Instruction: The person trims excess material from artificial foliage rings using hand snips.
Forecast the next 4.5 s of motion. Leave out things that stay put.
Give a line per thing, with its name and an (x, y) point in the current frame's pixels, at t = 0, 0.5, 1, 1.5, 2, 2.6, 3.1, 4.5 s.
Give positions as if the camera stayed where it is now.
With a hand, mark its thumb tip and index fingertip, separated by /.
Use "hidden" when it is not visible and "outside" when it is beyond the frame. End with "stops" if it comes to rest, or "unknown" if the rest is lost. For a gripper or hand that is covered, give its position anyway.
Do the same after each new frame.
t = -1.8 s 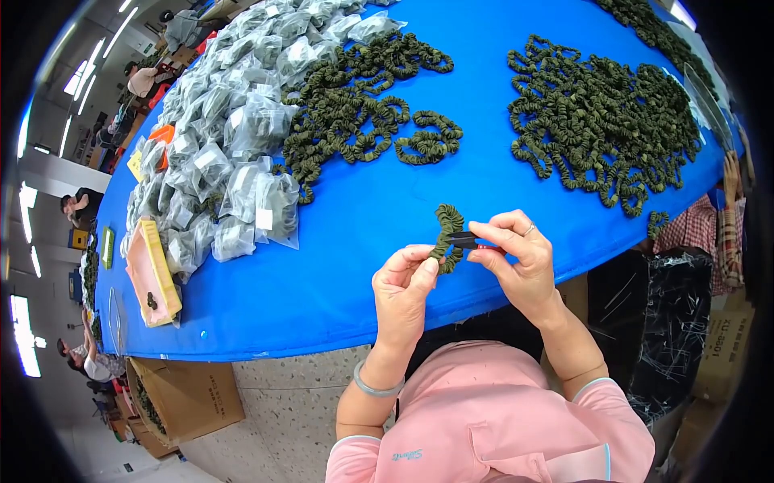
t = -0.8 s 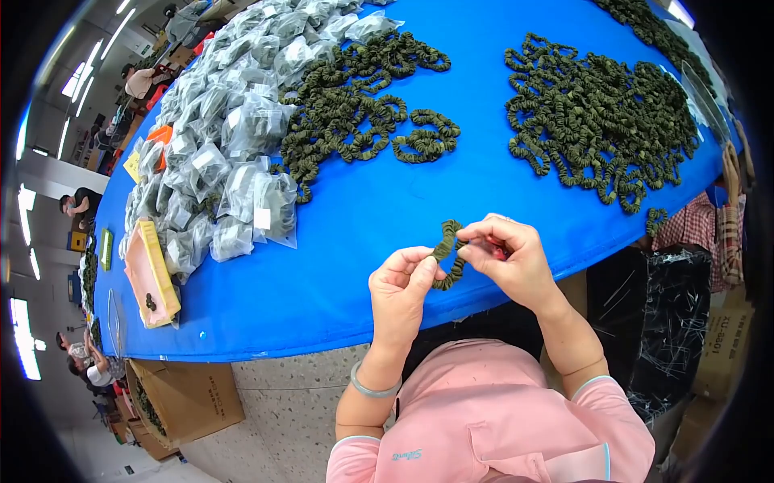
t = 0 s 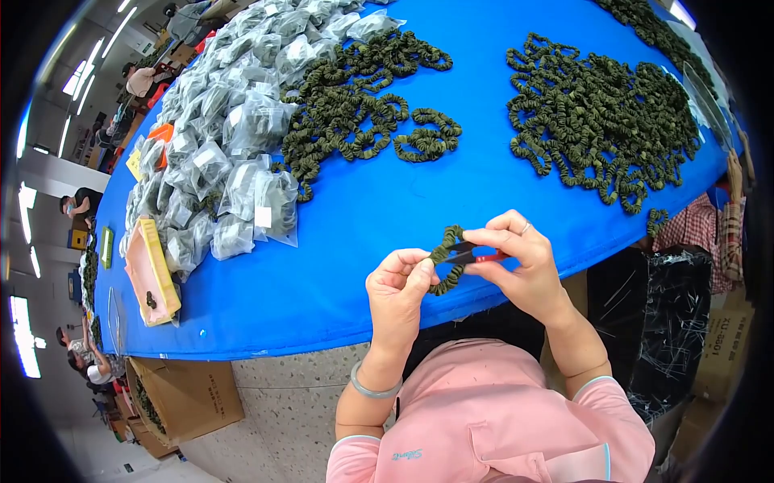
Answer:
red-handled thread snips: (473, 254) (475, 250) (489, 228) (481, 231) (490, 230) (467, 249) (467, 250) hidden
dark green ruffled ring: (447, 258) (444, 253) (449, 259) (448, 263) (457, 240) (440, 244) (436, 246) hidden
left hand: (428, 265)/(426, 253) (426, 263)/(424, 252) (427, 262)/(431, 248) (428, 257)/(440, 248) (458, 272)/(453, 258) (443, 271)/(439, 265) (441, 274)/(437, 264) (397, 171)/(403, 162)
right hand: (473, 263)/(470, 233) (469, 262)/(467, 238) (461, 240)/(458, 250) (458, 242)/(458, 259) (460, 241)/(458, 250) (469, 262)/(466, 237) (472, 263)/(469, 240) (571, 163)/(588, 132)

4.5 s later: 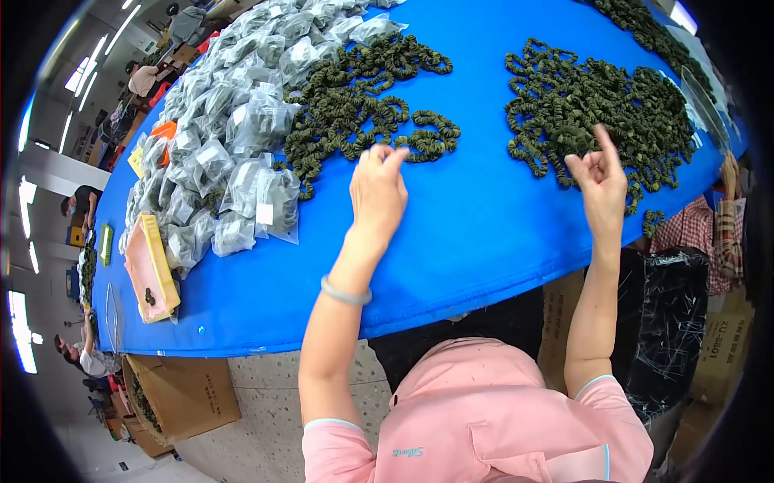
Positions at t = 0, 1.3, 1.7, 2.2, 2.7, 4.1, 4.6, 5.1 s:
red-handled thread snips: hidden (463, 249) (462, 249) (463, 249) (481, 241) (467, 244) (464, 245) (461, 247)
dark green ruffled ring: (417, 147) (443, 235) (448, 235) (447, 236) (441, 237) (414, 225) (415, 226) (420, 228)
left hand: (397, 170)/(403, 161) (426, 259)/(425, 247) (431, 259)/(428, 247) (430, 260)/(427, 247) (439, 262)/(435, 248) (436, 260)/(421, 256) (437, 264)/(421, 260) (437, 264)/(426, 249)
right hand: (567, 163)/(583, 134) (464, 263)/(462, 238) (466, 261)/(464, 237) (468, 261)/(465, 238) (463, 259)/(467, 249) (472, 261)/(470, 237) stops

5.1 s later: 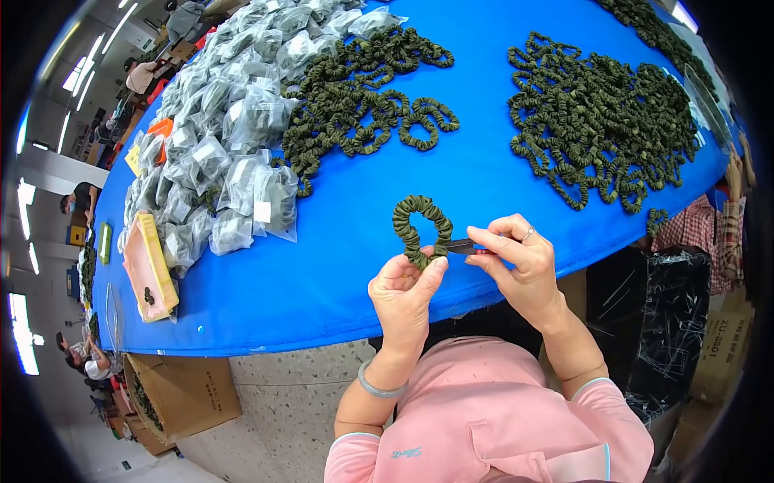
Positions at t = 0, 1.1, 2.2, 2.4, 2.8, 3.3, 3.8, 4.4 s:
red-handled thread snips: (464, 246) (493, 261) (528, 205) (498, 215) (503, 211) (485, 229) (469, 249) (476, 246)
dark green ruffled ring: (422, 229) (463, 284) hidden hidden hidden hidden hidden hidden
dark green ruffled ring: (418, 132) (418, 132) (450, 195) (456, 222) (464, 229) (459, 235) stops
left hand: (440, 265)/(428, 249) (437, 275)/(443, 267) (419, 209)/(432, 197) (422, 240)/(437, 225) (407, 238)/(417, 218) (440, 258)/(436, 241) (441, 265)/(435, 245) (446, 267)/(438, 247)
right hand: (472, 258)/(472, 235) (466, 281)/(461, 268) (501, 212)/(495, 195) (480, 223)/(472, 221) (482, 223)/(476, 234) (474, 241)/(474, 226) (472, 260)/(467, 235) (474, 255)/(473, 233)

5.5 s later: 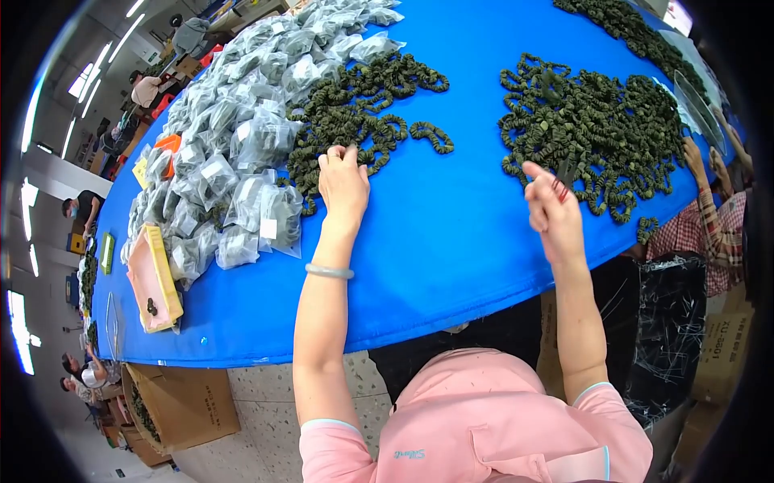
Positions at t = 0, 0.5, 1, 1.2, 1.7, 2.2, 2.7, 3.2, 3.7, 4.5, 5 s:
red-handled thread snips: (562, 185) (496, 226) (483, 234) (485, 246) (492, 249) (465, 264) (489, 249) (481, 252) (462, 255) (498, 251) (477, 240)
dark green ruffled ring: (360, 161) (437, 230) (449, 243) (444, 246) (442, 249) (447, 252) (444, 254) (444, 254) (434, 252) (463, 259) (458, 265)
left hand: (361, 161)/(351, 149) (426, 255)/(418, 243) (459, 275)/(449, 260) (459, 280)/(450, 270) (454, 277)/(443, 270) (454, 284)/(446, 277) (457, 285)/(449, 276) (461, 283)/(451, 270) (449, 275)/(443, 265) (454, 284)/(452, 273) (446, 269)/(447, 259)
right hand: (537, 181)/(525, 170) (470, 231)/(464, 229) (455, 248)/(456, 256) (455, 254)/(457, 258) (470, 267)/(471, 251) (472, 271)/(465, 253) (472, 268)/(469, 249) (460, 269)/(459, 252) (470, 266)/(468, 243) (467, 258)/(465, 250) (464, 255)/(463, 239)

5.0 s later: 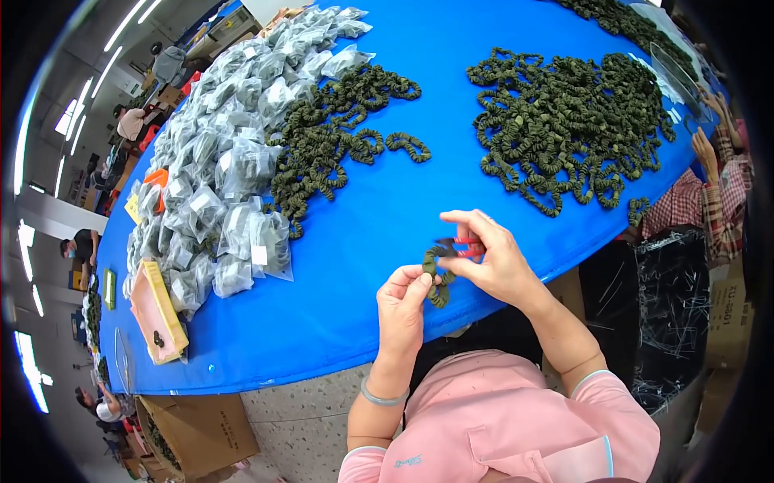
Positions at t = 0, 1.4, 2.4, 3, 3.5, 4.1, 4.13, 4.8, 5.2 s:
red-handled thread snips: (457, 248) (562, 154) (483, 241) (479, 245) (454, 262) (474, 250) (479, 244) (483, 234) (455, 261)
dark green ruffled ring: (438, 277) (525, 136) hidden hidden hidden hidden hidden hidden hidden
dark green ruffled ring: (409, 146) (409, 146) (431, 252) (461, 276) (450, 276) (449, 270) (447, 266) (445, 240) (424, 241)
left hand: (430, 280)/(429, 270) (419, 194)/(417, 178) (418, 264)/(412, 248) (444, 289)/(451, 275) (425, 275)/(430, 260) (431, 281)/(428, 265) (433, 282)/(429, 265) (454, 282)/(448, 267) (440, 280)/(431, 268)
right hand: (446, 264)/(444, 248) (526, 162)/(531, 147) (458, 262)/(453, 260) (463, 255)/(458, 248) (465, 270)/(452, 248) (467, 261)/(461, 244) (468, 256)/(464, 240) (456, 256)/(455, 260) (459, 269)/(454, 247)

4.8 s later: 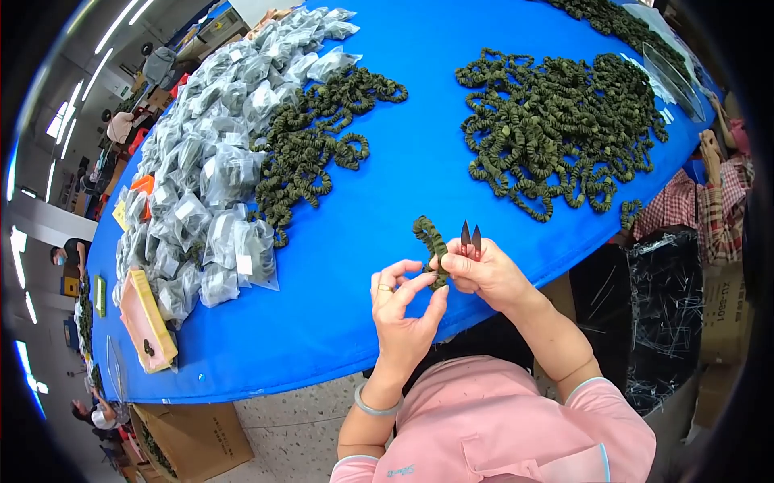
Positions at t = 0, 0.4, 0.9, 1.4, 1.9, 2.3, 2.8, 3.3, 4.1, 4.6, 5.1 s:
red-handled thread snips: (470, 244) (442, 272) (458, 245) (499, 219) (446, 246) (415, 246) (453, 262) (436, 275) (454, 251) (436, 273) (433, 275)
dark green ruffled ring: (432, 250) (410, 252) (430, 240) hidden hidden hidden hidden hidden hidden hidden hidden
pair of dark green ruffled rings: hidden hidden hidden (346, 171) (396, 266) (399, 279) (422, 279) (416, 274) (421, 271) (409, 266) (405, 268)
left hand: (441, 293)/(435, 278) (426, 291)/(417, 279) (435, 274)/(433, 263) (355, 203)/(351, 191) (368, 276)/(370, 261) (370, 289)/(375, 272) (412, 305)/(413, 287) (405, 296)/(404, 278) (427, 297)/(422, 279) (409, 288)/(399, 277) (406, 290)/(398, 281)
right hand: (443, 267)/(442, 271) (446, 280)/(441, 258) (445, 245)/(447, 236) (471, 225)/(467, 202) (440, 254)/(435, 234) (420, 254)/(416, 238) (434, 283)/(425, 276) (438, 286)/(431, 264) (427, 270)/(424, 268) (441, 286)/(436, 262) (443, 283)/(437, 262)

